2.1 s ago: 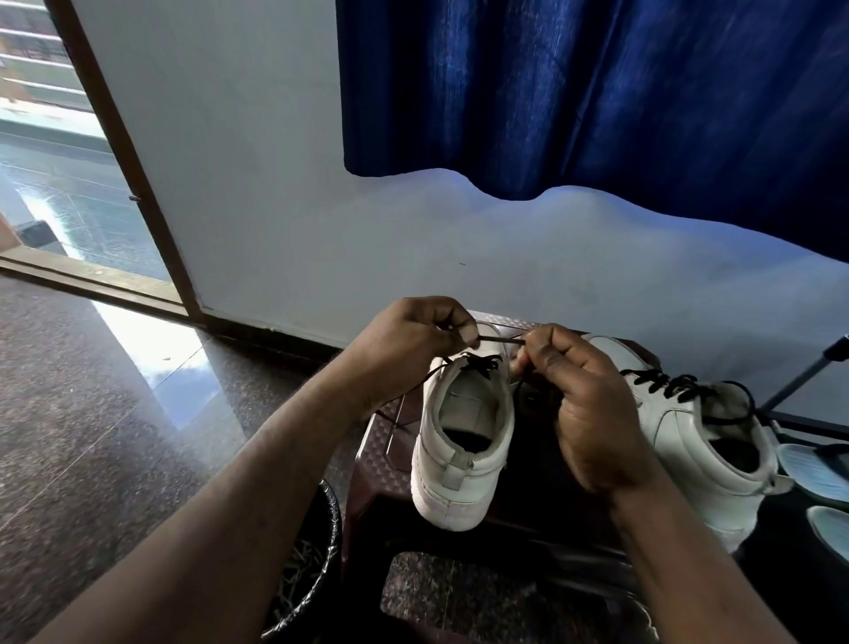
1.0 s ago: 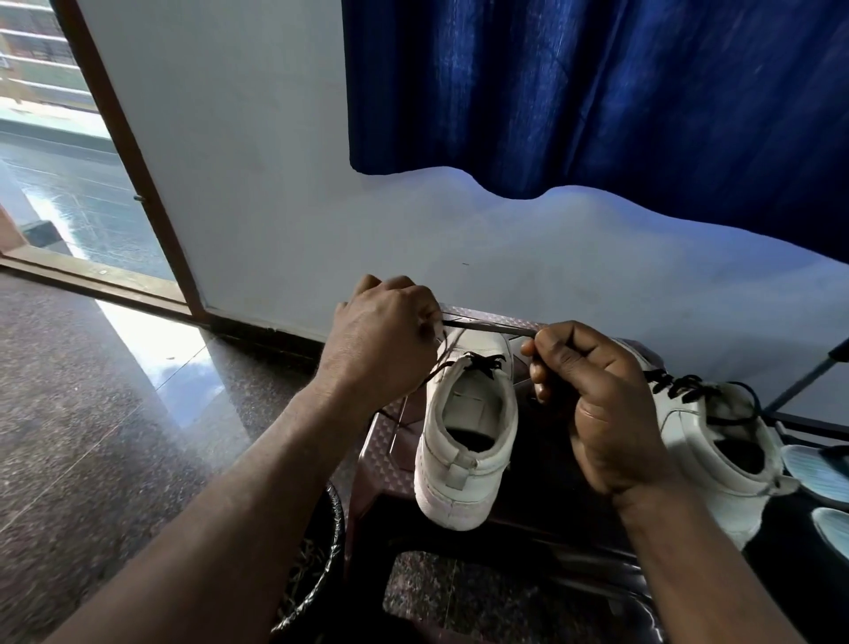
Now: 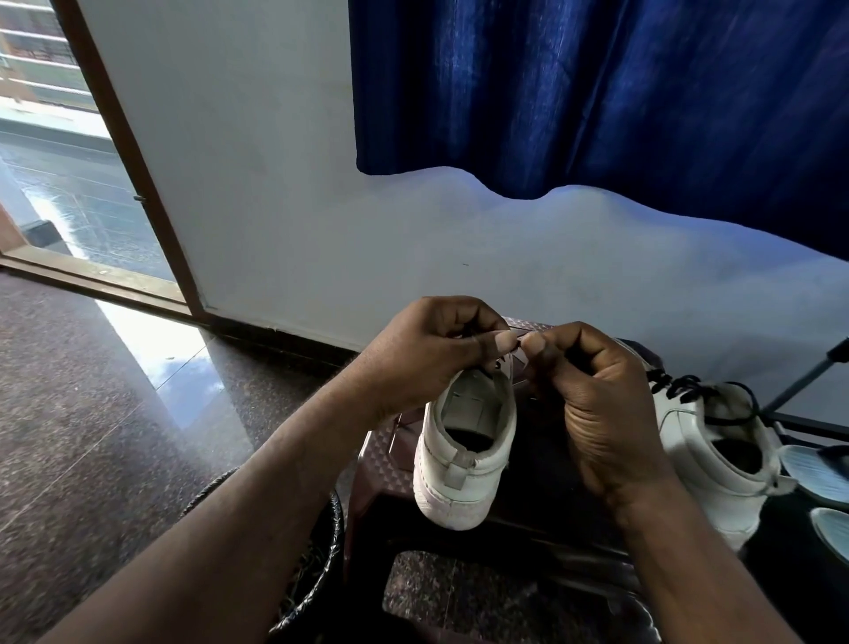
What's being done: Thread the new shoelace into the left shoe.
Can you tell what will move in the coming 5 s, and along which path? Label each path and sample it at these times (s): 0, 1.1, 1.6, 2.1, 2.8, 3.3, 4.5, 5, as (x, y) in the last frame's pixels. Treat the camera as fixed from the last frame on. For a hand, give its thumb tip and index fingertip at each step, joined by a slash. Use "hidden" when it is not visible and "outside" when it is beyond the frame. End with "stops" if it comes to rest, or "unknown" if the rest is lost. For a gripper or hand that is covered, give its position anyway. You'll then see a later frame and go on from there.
left hand: (512, 337)/(503, 348) (494, 378)/(495, 362) (504, 370)/(482, 356) (503, 375)/(479, 359) (504, 374)/(484, 361) (504, 369)/(488, 359) (491, 356)/(480, 345) (486, 348)/(475, 338)
right hand: (528, 338)/(531, 353) (522, 396)/(521, 389) (525, 380)/(516, 384) (520, 374)/(513, 379) (554, 380)/(543, 388) (527, 382)/(522, 387) (535, 416)/(525, 413) (532, 405)/(531, 410)

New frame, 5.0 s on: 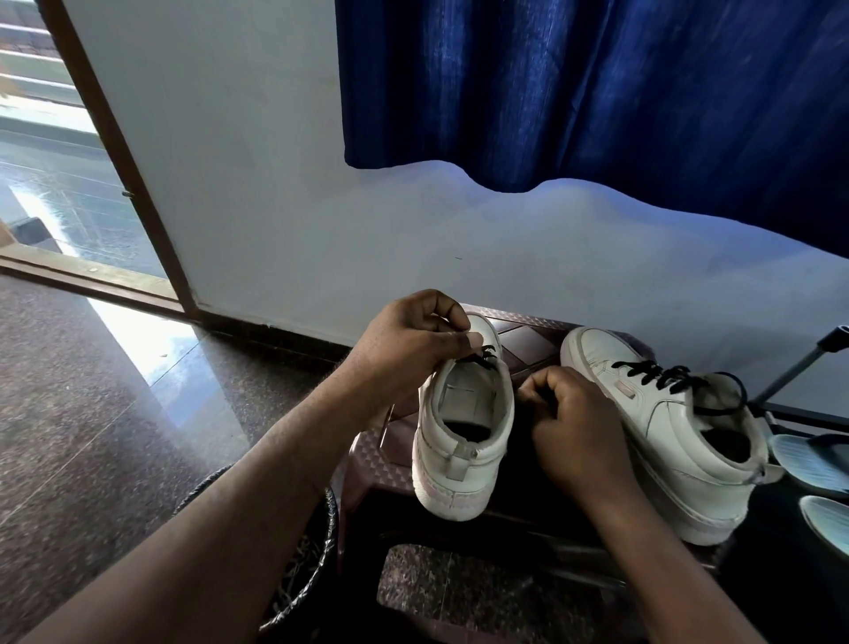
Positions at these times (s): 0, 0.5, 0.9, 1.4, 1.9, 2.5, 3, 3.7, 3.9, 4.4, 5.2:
white sneaker: (463, 422) (463, 422) (463, 422) (463, 422) (463, 422) (466, 441) (462, 432) (469, 429) (465, 431) (469, 430) (461, 428)
black shoelace: (483, 356) (475, 357) (467, 354) (467, 356) (469, 358) (497, 367) (471, 371) (430, 377) stops
left hand: (476, 341)/(464, 331) (482, 335)/(465, 330) (455, 327)/(449, 336) (447, 347)/(433, 372) (438, 356)/(422, 382) (476, 400)/(477, 369) (479, 370)/(476, 362) (447, 407)/(461, 352) (469, 370)/(471, 346) (468, 335)/(456, 335) (421, 401)/(438, 356)
right hand: (523, 397)/(522, 403) (523, 409)/(516, 399) (515, 392)/(507, 356) (526, 399)/(519, 387) (516, 402)/(516, 397) (489, 383)/(505, 361) (483, 380)/(482, 353) (484, 346)/(519, 357) (484, 356)/(500, 353) (493, 377)/(524, 401) (496, 350)/(503, 353)

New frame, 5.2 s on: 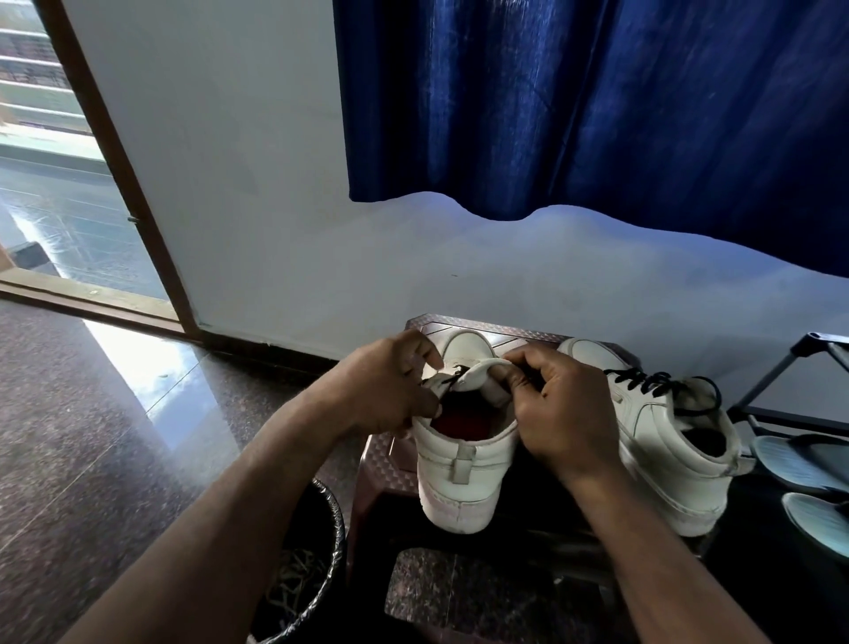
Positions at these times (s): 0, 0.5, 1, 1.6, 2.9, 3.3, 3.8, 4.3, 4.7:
black shoelace: (455, 376) (455, 376) (455, 376) (438, 387) (469, 378) (488, 373) hidden hidden hidden
left hand: (428, 409)/(442, 368) (470, 361)/(458, 359) (463, 345)/(446, 367) (457, 347)/(446, 367) (426, 373)/(420, 399) (429, 332)/(436, 334) (463, 109)/(498, 116) outside outside
right hand: (496, 361)/(502, 364) (486, 348)/(491, 355) (477, 351)/(490, 374) (497, 348)/(492, 383) (521, 368)/(528, 402) (537, 349)/(529, 353) (608, 143)/(574, 149) outside outside

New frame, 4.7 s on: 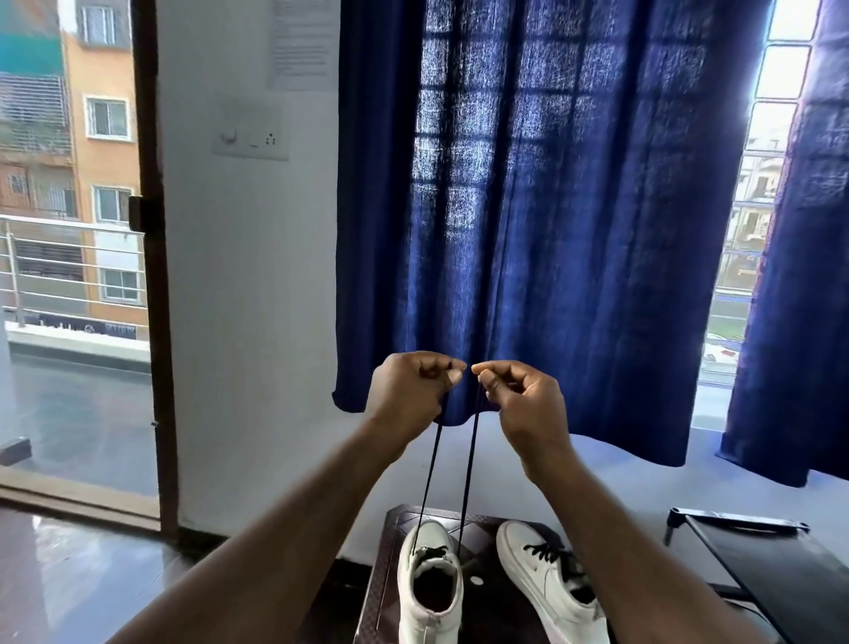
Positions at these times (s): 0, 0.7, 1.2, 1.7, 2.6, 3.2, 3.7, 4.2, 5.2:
black shoelace: (446, 491) (451, 483) (450, 483) (452, 484) (444, 492) (452, 498) (455, 530) (433, 538) (436, 562)
left hand: (457, 370)/(462, 367) (470, 361)/(470, 363) (466, 361)/(464, 362) (477, 369)/(480, 373) (463, 366)/(472, 375) (429, 502)/(450, 498) (438, 508)/(455, 513) (419, 515)/(429, 516) (426, 579)/(424, 579)
right hand: (486, 371)/(477, 368) (489, 359)/(478, 355) (483, 358)/(472, 353) (487, 364)/(477, 354) (456, 391)/(444, 419) (467, 469)/(463, 465) (472, 541)/(467, 530) (443, 542)/(441, 534) (444, 608)/(434, 587)

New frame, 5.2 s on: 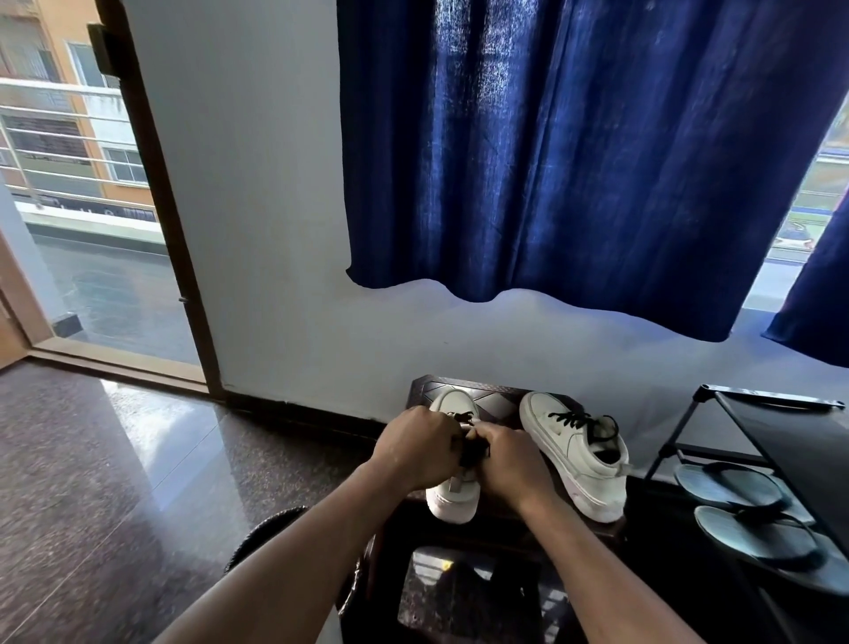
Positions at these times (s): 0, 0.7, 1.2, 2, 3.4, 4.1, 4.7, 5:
white sneaker: (455, 458) (464, 450) (472, 449) (471, 449) (463, 449) (460, 456) (570, 468) (795, 491)
white sneaker: (577, 451) (581, 449) (583, 450) (581, 451) (554, 453) (557, 465) (650, 500) outside
black shoelace: (464, 425) hidden hidden hidden (460, 417) (460, 424) (557, 428) (768, 455)
left hand: (454, 439)/(452, 439) (503, 437)/(506, 438) (497, 436)/(503, 435) (479, 428)/(472, 434) (489, 444)/(465, 449) (449, 476)/(461, 471) (528, 487)/(547, 486) (705, 493)/(723, 498)
right hand: (471, 463)/(461, 446) (598, 438)/(602, 435) (608, 448)/(601, 452) (611, 443)/(602, 442) (573, 432)/(578, 423) (534, 489)/(550, 478) (587, 508)/(610, 512) (767, 536)/(798, 546)

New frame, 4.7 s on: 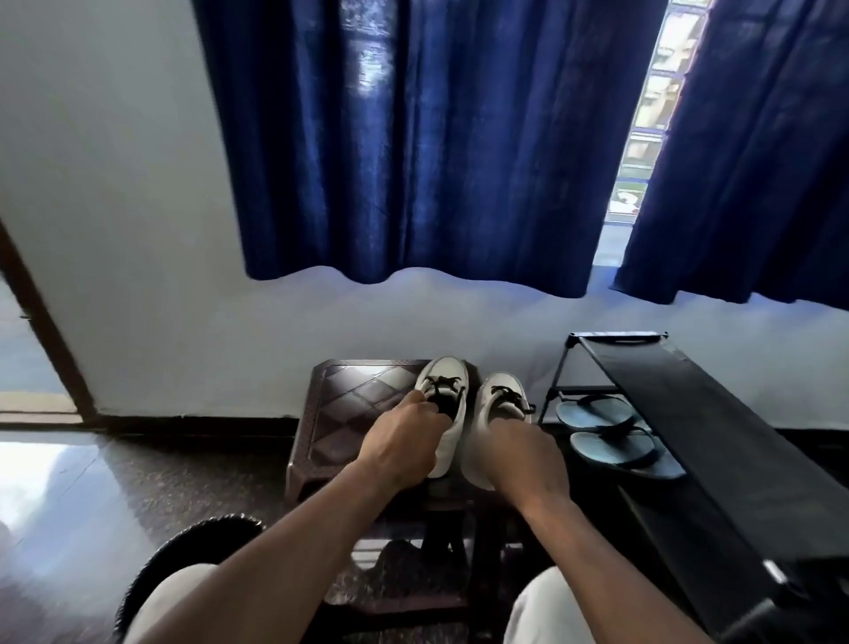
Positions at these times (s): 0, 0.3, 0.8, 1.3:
white sneaker: (442, 412) (596, 401) (753, 422) (752, 423)
white sneaker: (499, 422) (644, 428) (804, 466) (813, 467)
black shoelace: (444, 384) (604, 377) (774, 405) (779, 413)
left hand: (423, 441)/(440, 437) (564, 417)/(577, 418) (705, 412)/(717, 413) (687, 424)/(716, 415)
right hand: (474, 449)/(492, 448) (607, 440)/(627, 443) (738, 453)/(765, 459) (738, 455)/(757, 449)

